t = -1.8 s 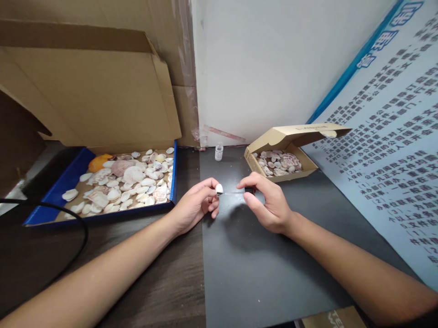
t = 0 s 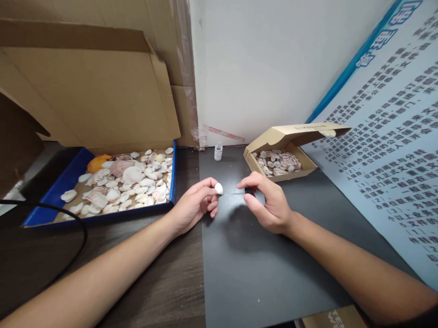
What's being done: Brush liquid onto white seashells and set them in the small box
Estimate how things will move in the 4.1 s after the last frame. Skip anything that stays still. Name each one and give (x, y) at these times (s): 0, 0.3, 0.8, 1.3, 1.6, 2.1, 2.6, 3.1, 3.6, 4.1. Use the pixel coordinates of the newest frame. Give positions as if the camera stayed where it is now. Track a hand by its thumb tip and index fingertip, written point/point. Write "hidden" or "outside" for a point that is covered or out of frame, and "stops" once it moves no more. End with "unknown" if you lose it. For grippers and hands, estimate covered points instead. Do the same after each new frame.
right hand: (244, 196)/(238, 191) (239, 196)/(237, 187) (243, 194)/(237, 189) (242, 193)/(238, 189) (242, 193)/(239, 187) (239, 192)/(237, 187) (240, 191)/(241, 182) (242, 190)/(240, 185) (242, 192)/(240, 185) (240, 195)/(238, 188)

